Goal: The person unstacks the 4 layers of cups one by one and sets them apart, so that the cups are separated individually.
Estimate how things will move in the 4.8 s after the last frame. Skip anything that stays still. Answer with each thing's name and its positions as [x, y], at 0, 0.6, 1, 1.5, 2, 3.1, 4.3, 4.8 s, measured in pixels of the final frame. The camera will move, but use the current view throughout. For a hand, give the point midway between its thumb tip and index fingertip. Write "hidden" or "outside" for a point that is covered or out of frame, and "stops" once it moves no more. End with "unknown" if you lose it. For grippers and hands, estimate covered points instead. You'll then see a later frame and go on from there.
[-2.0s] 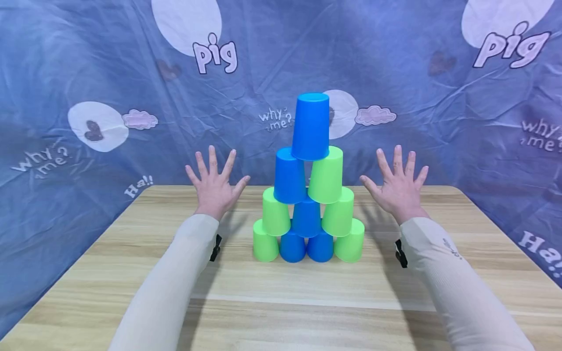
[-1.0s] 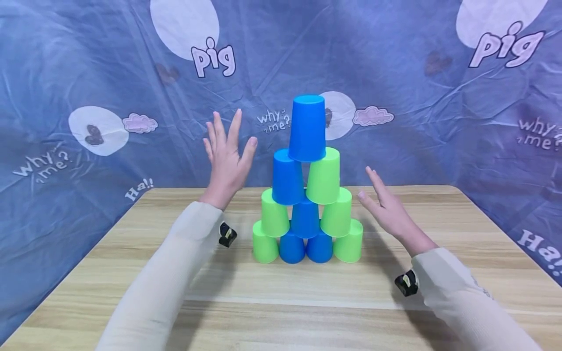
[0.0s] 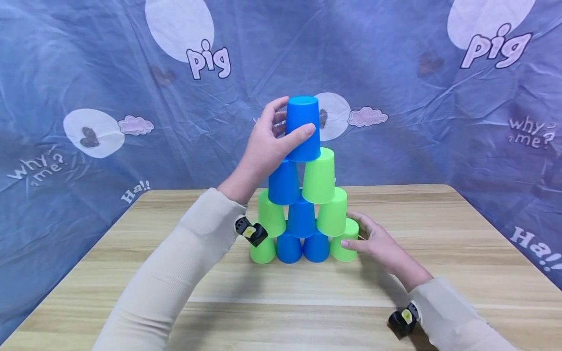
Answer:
blue plastic cup: [303, 129] [304, 128] [303, 126] [292, 118] [270, 111] [220, 124] [205, 162] [203, 180]
left hand: [304, 109] [310, 116] [310, 112] [299, 104] [277, 97] [225, 113] [209, 155] [207, 174]

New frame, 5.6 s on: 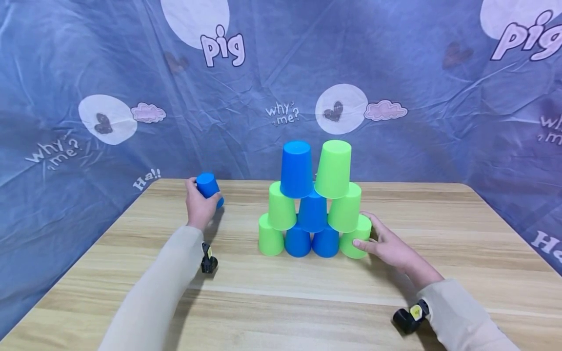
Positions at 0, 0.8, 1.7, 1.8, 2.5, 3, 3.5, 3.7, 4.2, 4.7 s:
blue plastic cup: [209, 189] [212, 199] [210, 205] stops
left hand: [211, 185] [212, 195] [206, 181] [206, 170] [237, 143] [267, 143] [295, 155] [300, 158] [301, 164] [294, 160]

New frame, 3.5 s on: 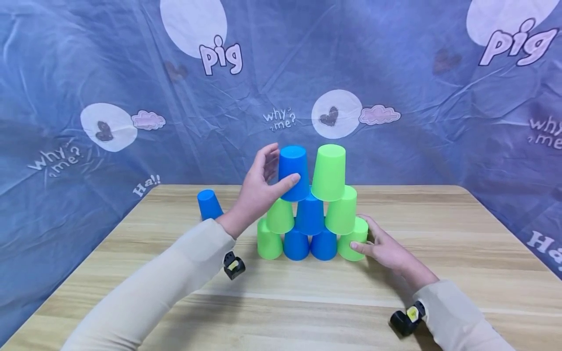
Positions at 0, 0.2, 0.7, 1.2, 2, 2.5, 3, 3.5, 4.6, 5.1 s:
blue plastic cup: [293, 174] [293, 173] [293, 173] [285, 170] [253, 165] [228, 169] [203, 176] [182, 189] [178, 212] [179, 217]
left hand: [292, 159] [296, 162] [298, 167] [290, 163] [257, 156] [232, 161] [205, 170] [182, 183] [174, 210] [176, 216]

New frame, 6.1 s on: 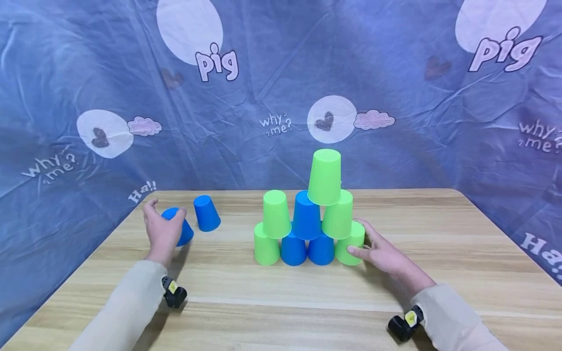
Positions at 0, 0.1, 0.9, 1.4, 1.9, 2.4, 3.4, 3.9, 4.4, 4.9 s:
green plastic cup: [325, 177] [325, 177] [325, 177] [325, 177] [325, 177] [325, 177] [325, 177] [324, 174] [313, 172] [293, 173]
left hand: [170, 204] [171, 200] [225, 183] [271, 176] [306, 171] [326, 164] [332, 166] [332, 162] [323, 159] [301, 159]

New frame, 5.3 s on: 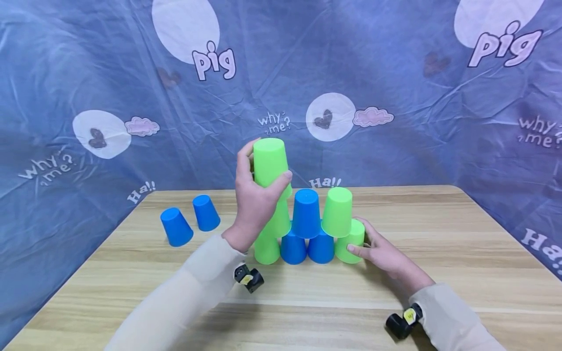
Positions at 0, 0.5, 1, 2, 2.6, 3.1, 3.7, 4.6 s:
green plastic cup: [272, 170] [250, 171] [227, 178] [203, 211] [199, 222] [200, 229] [200, 232] [198, 233]
left hand: [278, 155] [253, 156] [230, 167] [202, 204] [198, 216] [200, 224] [199, 227] [243, 199]

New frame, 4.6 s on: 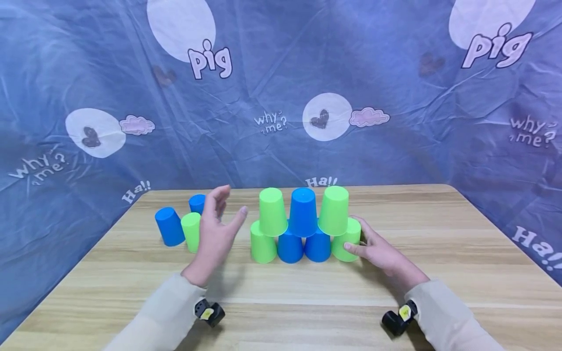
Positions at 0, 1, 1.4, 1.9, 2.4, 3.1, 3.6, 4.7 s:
green plastic cup: [273, 212] [273, 212] [272, 212] [272, 212] [270, 206] [256, 199] [238, 196] [230, 211]
left hand: [240, 198] [276, 202] [278, 205] [277, 206] [275, 200] [262, 193] [242, 189] [231, 209]

